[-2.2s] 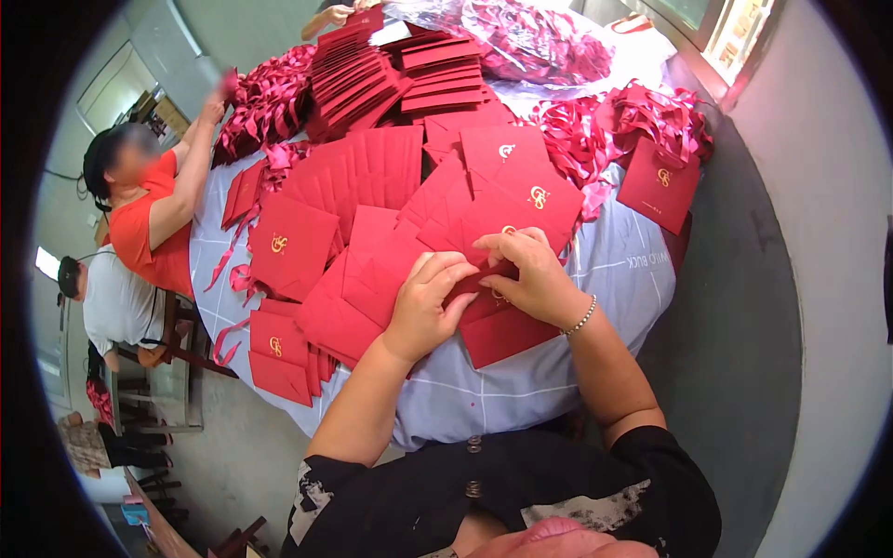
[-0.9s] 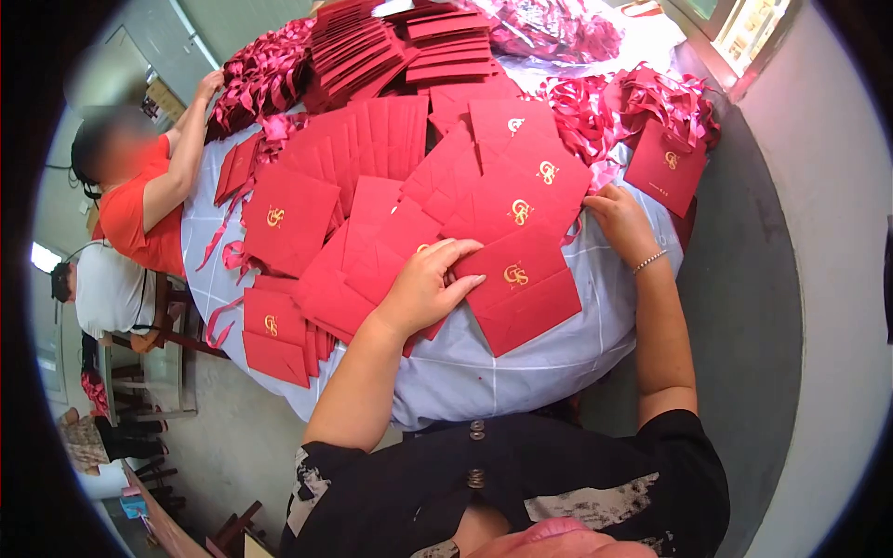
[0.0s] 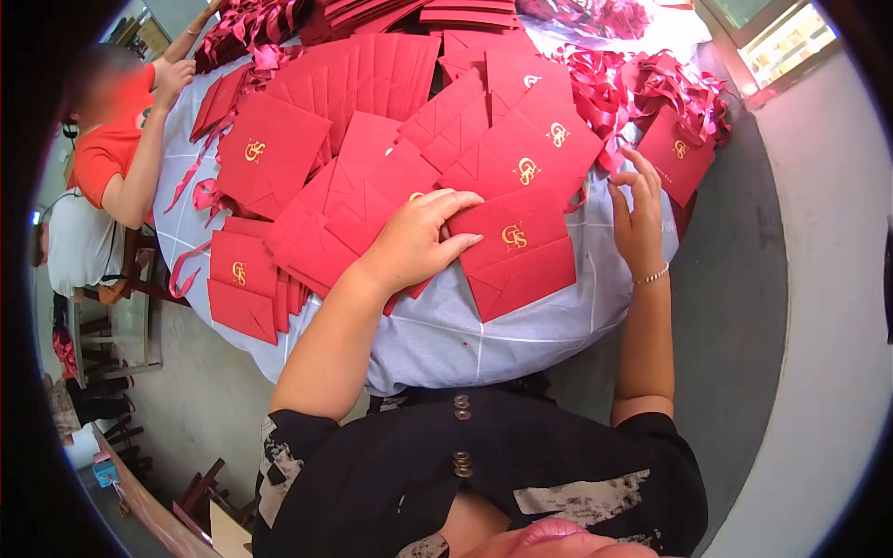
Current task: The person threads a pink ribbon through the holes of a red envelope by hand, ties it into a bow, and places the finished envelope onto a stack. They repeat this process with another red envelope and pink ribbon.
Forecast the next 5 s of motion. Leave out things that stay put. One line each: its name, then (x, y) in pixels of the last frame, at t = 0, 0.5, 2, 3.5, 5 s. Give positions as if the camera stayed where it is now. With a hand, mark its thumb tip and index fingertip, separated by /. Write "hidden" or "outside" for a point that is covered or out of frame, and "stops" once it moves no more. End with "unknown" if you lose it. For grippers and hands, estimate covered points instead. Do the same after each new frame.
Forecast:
red paper envelope bag with gold logo: (513, 252) (496, 262) (489, 272) (518, 274) (523, 264)
pink satin ribbon: (578, 199) (578, 195) (578, 197) (523, 242) (556, 251)
left hand: (477, 241)/(481, 203) (473, 245)/(475, 207) (466, 238)/(471, 207) (478, 245)/(483, 228) (512, 208)/(512, 190)
right hand: (615, 183)/(619, 180) (491, 226)/(497, 220) (479, 230)/(480, 223) (477, 192)/(492, 184) (616, 275)/(623, 272)

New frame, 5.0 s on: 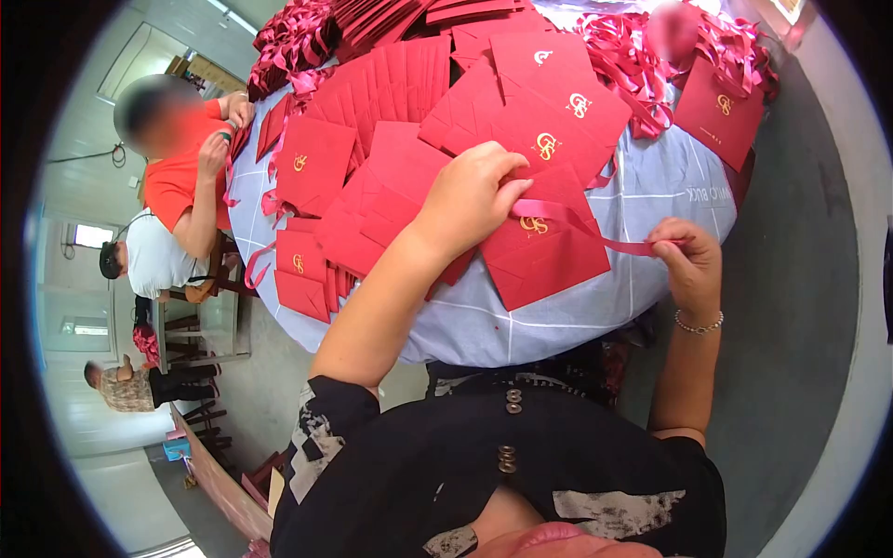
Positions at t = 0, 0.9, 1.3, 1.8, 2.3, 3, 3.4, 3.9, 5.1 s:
red paper envelope bag with gold logo: (541, 240) (529, 243) (530, 249) (524, 254) (542, 258) (529, 281) (544, 271) (539, 278) (534, 224)
pink satin ribbon: (579, 225) (558, 244) (557, 248) (550, 248) (574, 242) (526, 229) (550, 256) (539, 237) (477, 152)
left hand: (523, 183)/(521, 165) (524, 188)/(516, 181) (528, 199)/(517, 179) (522, 197)/(515, 187) (531, 214)/(531, 209) (506, 242)/(506, 236) (512, 288)/(518, 280) (513, 252)/(517, 241) (391, 181)/(388, 173)
right hand: (648, 248)/(655, 244) (547, 187)/(547, 179) (546, 190)/(549, 189) (537, 187)/(539, 186) (562, 177)/(563, 166) (530, 156)/(523, 148) (534, 144)/(489, 213) (533, 164)/(514, 198) (552, 204)/(570, 163)

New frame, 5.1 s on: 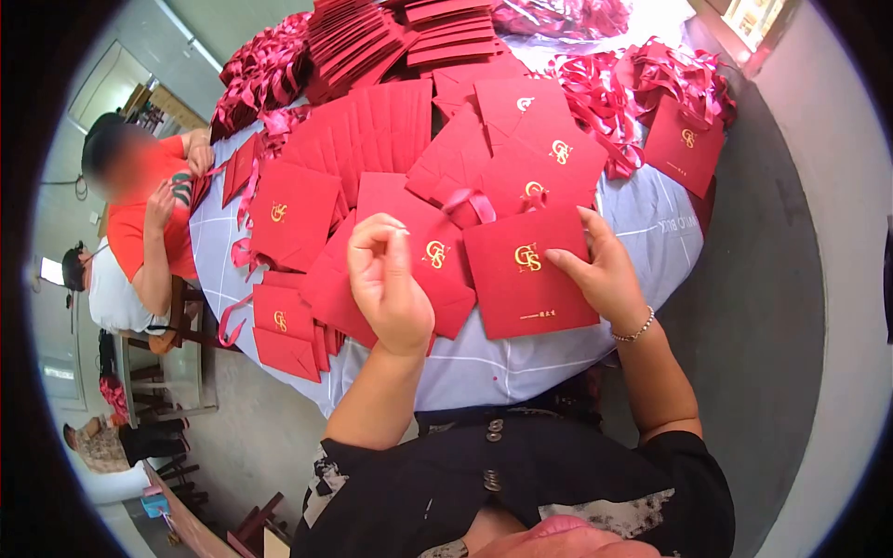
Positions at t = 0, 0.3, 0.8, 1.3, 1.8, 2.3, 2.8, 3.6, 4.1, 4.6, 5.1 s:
red paper envelope bag with gold logo: (530, 272) (531, 295) (532, 286) (532, 289) (532, 293) (531, 291) (524, 291) (510, 295) stops
pink satin ribbon: (472, 204) (530, 223) (527, 217) (524, 219) stops
pink satin ribbon: hidden hidden (597, 203) (591, 214) (644, 237) (710, 229) (584, 248) (590, 238) stops
left hand: (399, 240)/(397, 231) (503, 273)/(495, 245) (493, 273)/(489, 254) (492, 267)/(486, 254) (500, 269)/(487, 253) (501, 277)/(487, 252) (495, 282)/(485, 251) (485, 276)/(478, 252) stops
right hand: (549, 252)/(560, 211) (546, 275)/(560, 215) (593, 239)/(592, 222) (593, 228)/(593, 208) (682, 266)/(678, 262) (780, 255)/(787, 239) (598, 243)/(601, 213) (519, 243)/(520, 241) (504, 265)/(504, 260) (497, 262)/(500, 257) (491, 269)/(494, 266)

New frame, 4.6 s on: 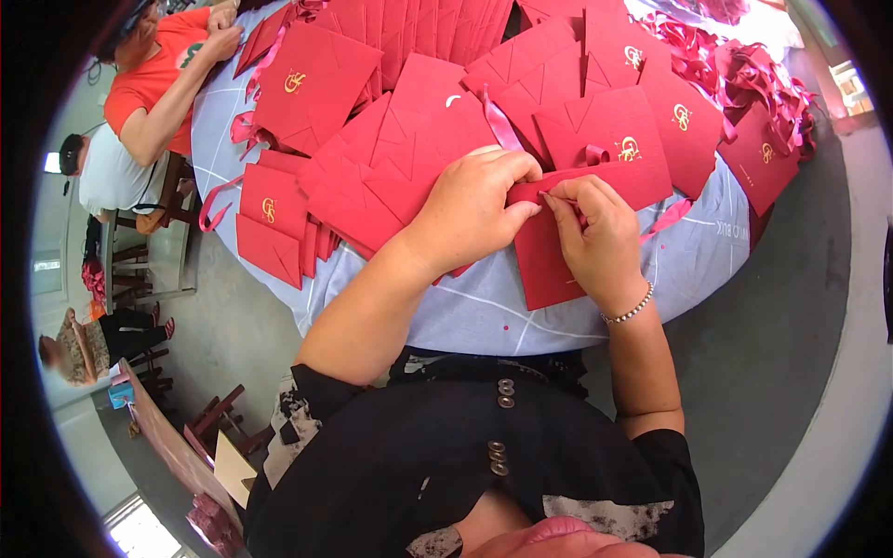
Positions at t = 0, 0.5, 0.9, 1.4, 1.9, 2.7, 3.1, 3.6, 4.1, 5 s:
red paper envelope bag with gold logo: (555, 246) (565, 258) (563, 259) (629, 274) (622, 262) (630, 270) (611, 255) (611, 247) (618, 263) (614, 284)
pink satin ribbon: (594, 155) (611, 158) (489, 123) (556, 140) (541, 128) (658, 180) (633, 169) (639, 161) (644, 162) (623, 165)
pink satin ribbon: (667, 219) (698, 231) (594, 265) (654, 288) (656, 244) (695, 288) (703, 230) (642, 226) (647, 236) (660, 267)
left hand: (532, 210)/(534, 179) (530, 204)/(537, 179) (545, 212)/(553, 190) (550, 214)/(555, 195) (540, 209)/(546, 176) (573, 193)/(574, 163) (571, 191)/(571, 175) (580, 205)/(573, 184) (582, 203)/(577, 193) (585, 235)/(586, 228)
right hand: (553, 200)/(558, 196) (550, 207)/(553, 204) (573, 193)/(580, 168) (565, 180)/(561, 163) (578, 84)/(603, 70) (675, 272)/(683, 265) (713, 225)/(717, 215) (609, 209)/(611, 202) (610, 202)/(616, 201) (610, 202)/(610, 192)

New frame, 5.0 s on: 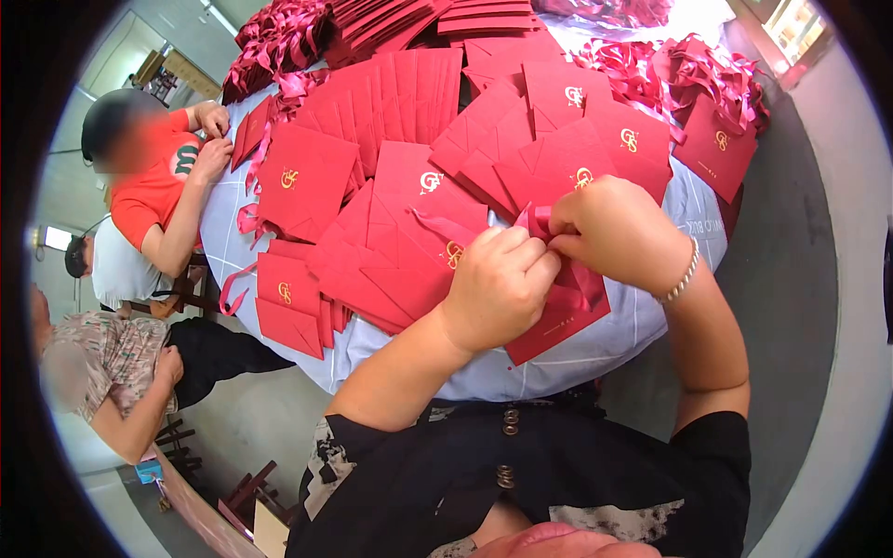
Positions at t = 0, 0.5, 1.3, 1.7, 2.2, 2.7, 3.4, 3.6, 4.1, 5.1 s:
red paper envelope bag with gold logo: (555, 307) (562, 292) (574, 327) (580, 322) (568, 285) (726, 144) (732, 152) stops
pink satin ribbon: (530, 219) (526, 212) (546, 239) (549, 237) (530, 196) (747, 104) (749, 115) stops
pink satin ribbon: (575, 286) (555, 264) (580, 261) (576, 249) (560, 209) (768, 113) (757, 127) stops
red paper envelope bag with gold logo: (555, 167) (555, 167) (555, 167) (555, 167) (555, 167) (555, 167) (561, 200) (589, 248) (578, 289) (560, 283)
left hand: (552, 271)/(550, 265) (534, 241)/(535, 244) (566, 301)/(570, 293) (566, 286)/(567, 285) (547, 253)/(541, 246) (556, 258)/(562, 242) (548, 257)/(547, 234) (551, 249)/(544, 202) (545, 265)/(537, 238) (529, 246)/(513, 233)
right hand: (567, 238)/(566, 229) (567, 170)/(578, 155) (539, 210)/(554, 216) (526, 192)/(517, 211) (607, 311)/(611, 290) (766, 163)/(792, 163) (595, 193)/(604, 166) (629, 224)/(623, 201) (607, 207)/(598, 186) (659, 259)/(666, 232)

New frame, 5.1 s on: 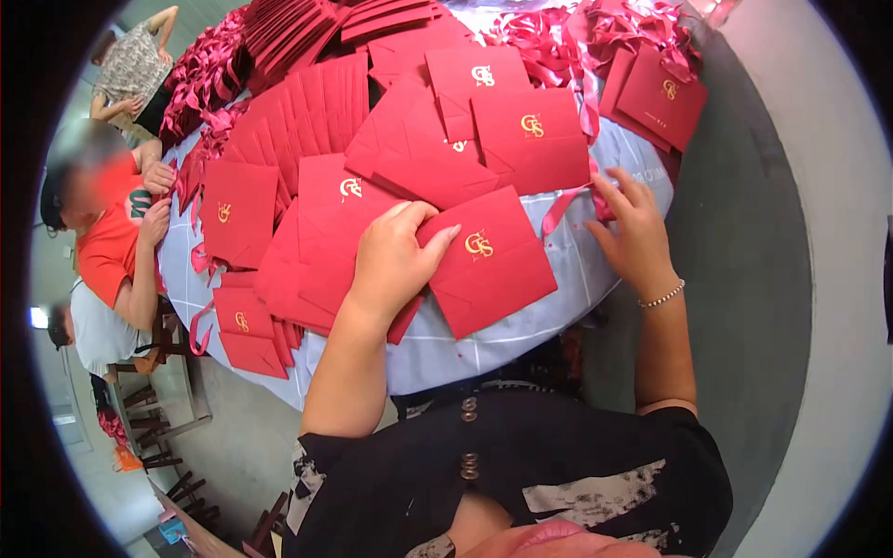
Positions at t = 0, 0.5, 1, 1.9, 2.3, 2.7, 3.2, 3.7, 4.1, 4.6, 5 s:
red paper envelope bag with gold logo: (486, 261) (470, 270) (472, 272) (470, 287) (473, 287) (482, 273) (484, 275) (475, 271) (472, 269) (476, 277) (451, 299)
pink satin ribbon: (569, 204) (599, 197) (574, 204) (553, 207) (558, 211) (559, 206) (561, 200) (563, 195) (559, 192) (563, 195) (549, 213)
left hand: (451, 231)/(433, 221) (452, 232)/(432, 224) (453, 235)/(432, 226) (453, 237)/(435, 222) (447, 231)/(437, 221) (447, 225)/(441, 220) (449, 225)/(440, 214) (440, 247)/(440, 220) (439, 247)/(437, 219) stops
right hand: (594, 217)/(595, 189) (545, 224)/(543, 217) (555, 202)/(558, 199) (447, 217)/(449, 209) (446, 217)/(443, 214) (449, 208)/(448, 201) (452, 203)/(459, 200) (461, 219)/(466, 212) (462, 230)/(467, 222) (453, 229)/(460, 224) (444, 234)/(447, 231)

